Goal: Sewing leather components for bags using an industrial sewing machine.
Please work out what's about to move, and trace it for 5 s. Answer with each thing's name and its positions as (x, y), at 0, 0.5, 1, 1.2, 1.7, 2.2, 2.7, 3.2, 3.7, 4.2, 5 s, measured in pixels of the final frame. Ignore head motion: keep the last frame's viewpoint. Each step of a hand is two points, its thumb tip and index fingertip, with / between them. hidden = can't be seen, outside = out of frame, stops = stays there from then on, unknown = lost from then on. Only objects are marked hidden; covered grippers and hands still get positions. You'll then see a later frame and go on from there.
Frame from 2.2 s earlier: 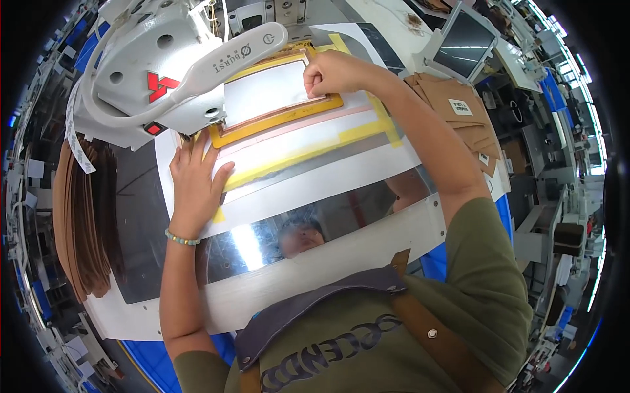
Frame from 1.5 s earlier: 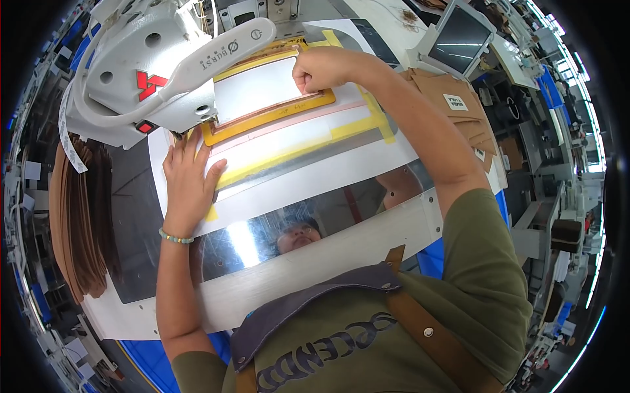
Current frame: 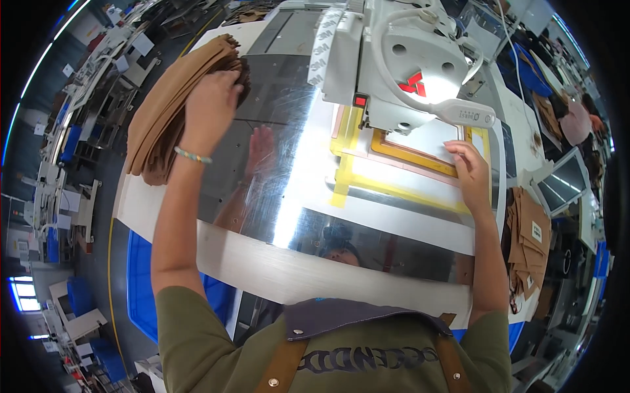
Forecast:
large brown notched bag panel: (167, 96) (177, 78) (158, 65) (168, 68) (275, 131) (279, 133) (407, 132) (421, 135) stops
left hand: (239, 88)/(236, 76) (177, 88)/(181, 80) (136, 83)/(136, 78) (167, 73)/(168, 63) (269, 179)/(283, 161) (202, 181)/(205, 173) (321, 145)/(337, 137) (328, 154)/(341, 136) (326, 162)/(345, 136) (323, 159)/(338, 135) (324, 160)/(339, 137)
right hand: (457, 158)/(448, 150) (460, 154)/(453, 151) (458, 157)/(451, 153) (451, 170)/(446, 164) (349, 189)/(343, 175) (352, 173)/(353, 175) (468, 195)/(467, 194) (466, 207)/(479, 185) (469, 204)/(481, 183) (474, 200)/(486, 179) (470, 206)/(480, 186)

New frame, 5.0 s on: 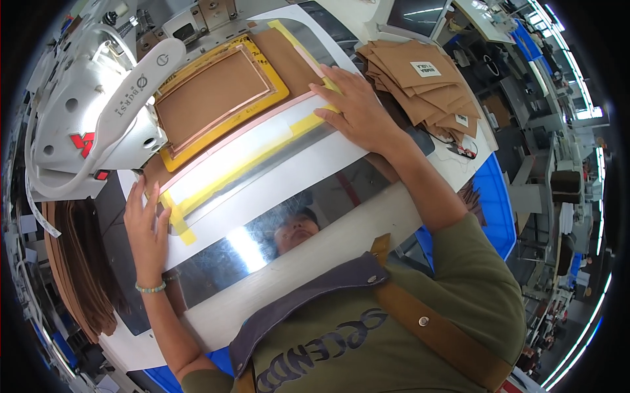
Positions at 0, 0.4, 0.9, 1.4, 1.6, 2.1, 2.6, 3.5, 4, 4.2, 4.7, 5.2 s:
small brown pocket piece with white label: (414, 65) (409, 63) (370, 27) (210, 95) (210, 98) (218, 95) (222, 94) (219, 95) (213, 96) (216, 96) (212, 97) (209, 94)
left hand: (163, 211)/(155, 183) (162, 209)/(155, 182) (142, 211)/(133, 182) (162, 160)/(161, 147) (169, 151)/(172, 128) (170, 144)/(177, 123) (151, 145)/(154, 128) (157, 134)/(162, 114) stops
right hand: (318, 113)/(313, 85) (415, 54)/(413, 44) (383, 23)/(383, 22) (204, 95)/(205, 97) (203, 101)/(205, 102) (204, 142)/(185, 144) (197, 143)/(176, 150) (200, 144)/(181, 151) (195, 145)/(177, 153) (200, 141)/(179, 150) (198, 141)/(177, 146) (194, 141)/(176, 146)

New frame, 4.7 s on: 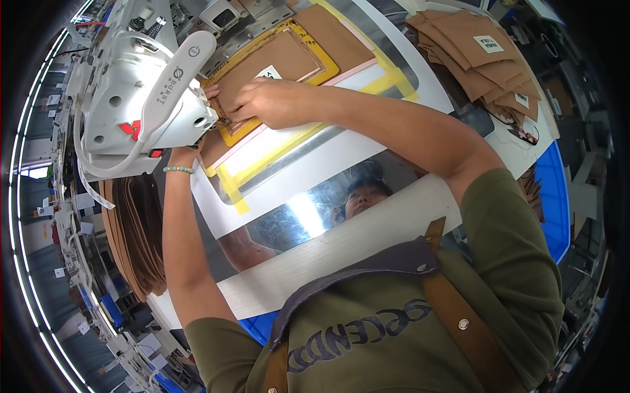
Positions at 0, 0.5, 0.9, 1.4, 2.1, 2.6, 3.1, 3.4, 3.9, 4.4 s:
large brown notched bag panel: (276, 77) (276, 77) (276, 77) (280, 96) (292, 118) (295, 117) (289, 117) (286, 119) (281, 122) (264, 132)
small brown pocket piece with white label: (267, 73) (263, 70) (270, 69) (272, 92) (285, 115) (291, 114) (289, 115) (287, 115) (282, 119) (264, 129)
left hand: (213, 107)/(219, 93) (212, 107)/(215, 91) (215, 106)/(217, 94) (198, 130)/(197, 122) (198, 170)/(205, 160) (260, 159)/(262, 134) (272, 154)/(267, 124) (276, 151)/(267, 122) (272, 152)/(262, 123) (277, 148)/(263, 123)
right hand: (255, 115)/(234, 120) (252, 115)/(234, 120) (251, 117)/(236, 123) (251, 114)/(237, 118) (270, 126)/(254, 134) (338, 92)/(314, 80) (336, 91)/(319, 81) (340, 89)/(316, 76) (336, 90)/(316, 81) (314, 103)/(303, 96)

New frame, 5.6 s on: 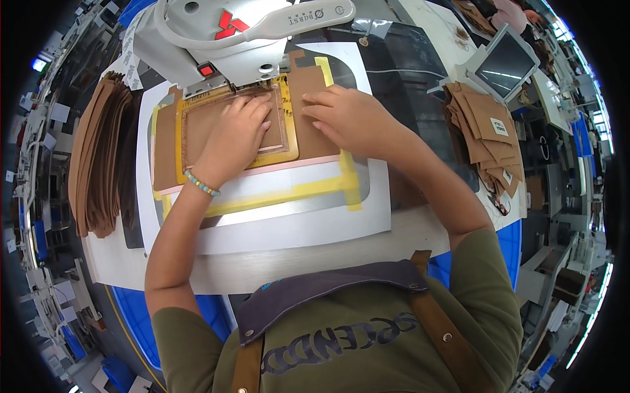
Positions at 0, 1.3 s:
left hand: (266, 124)/(270, 104) (255, 164)/(269, 135)
right hand: (319, 124)/(308, 112) (293, 157)/(279, 147)

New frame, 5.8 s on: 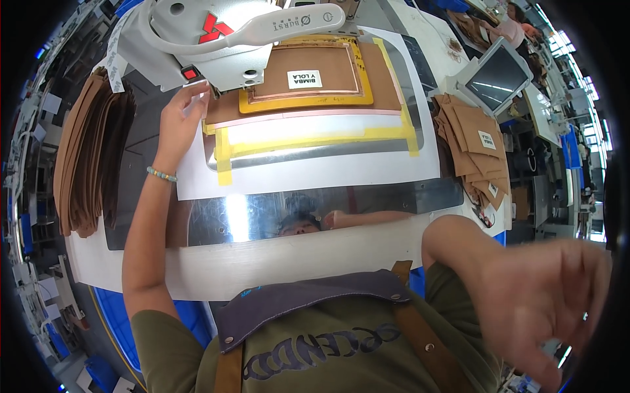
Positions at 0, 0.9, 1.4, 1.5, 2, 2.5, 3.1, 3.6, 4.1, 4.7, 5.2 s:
large brown notched bag panel: (305, 77) (276, 74) (165, 209) (168, 227) (174, 234) (168, 240) (168, 240) (164, 240) (166, 238) stops
small brown pocket piece with white label: (304, 72) (268, 68) (150, 235) (156, 252) (165, 254) (161, 258) stops
left hand: (205, 98)/(206, 89) (191, 81)/(185, 73) (119, 267)/(113, 255) (127, 287)/(120, 277) (130, 290)/(129, 287) (137, 288)/(135, 285) (136, 290)/(137, 286) (127, 270)/(117, 265) (159, 211)/(157, 208) (156, 223)/(155, 211) (159, 226)/(159, 216)

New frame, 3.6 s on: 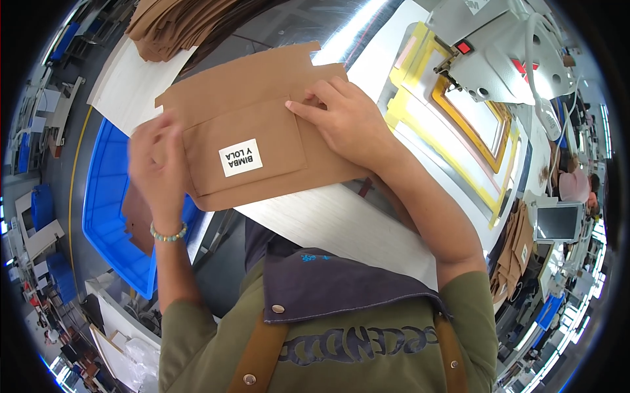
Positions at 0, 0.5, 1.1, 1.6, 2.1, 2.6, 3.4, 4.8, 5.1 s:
large brown notched bag panel: (258, 130) (260, 129) (262, 124) (260, 124) (264, 122) (251, 129) (153, 184) hidden hidden
small brown pocket piece with white label: (243, 146) (250, 145) (256, 141) (254, 142) (250, 142) (243, 145) (152, 198) hidden hidden
left hand: (180, 129)/(172, 115) (273, 97)/(271, 93) (263, 107)/(275, 95) (261, 112)/(271, 102) (228, 106)/(228, 99) (147, 156)/(160, 155) (126, 215)/(128, 217) (150, 165)/(144, 150) (93, 102)/(92, 91)
right hand: (317, 117)/(295, 106) (310, 121)/(291, 108) (308, 120)/(290, 106) (307, 121)/(289, 107) (308, 122)/(290, 109) (353, 142)/(334, 124) (462, 206)/(454, 192) (459, 222)/(456, 210) (508, 232)/(510, 221)

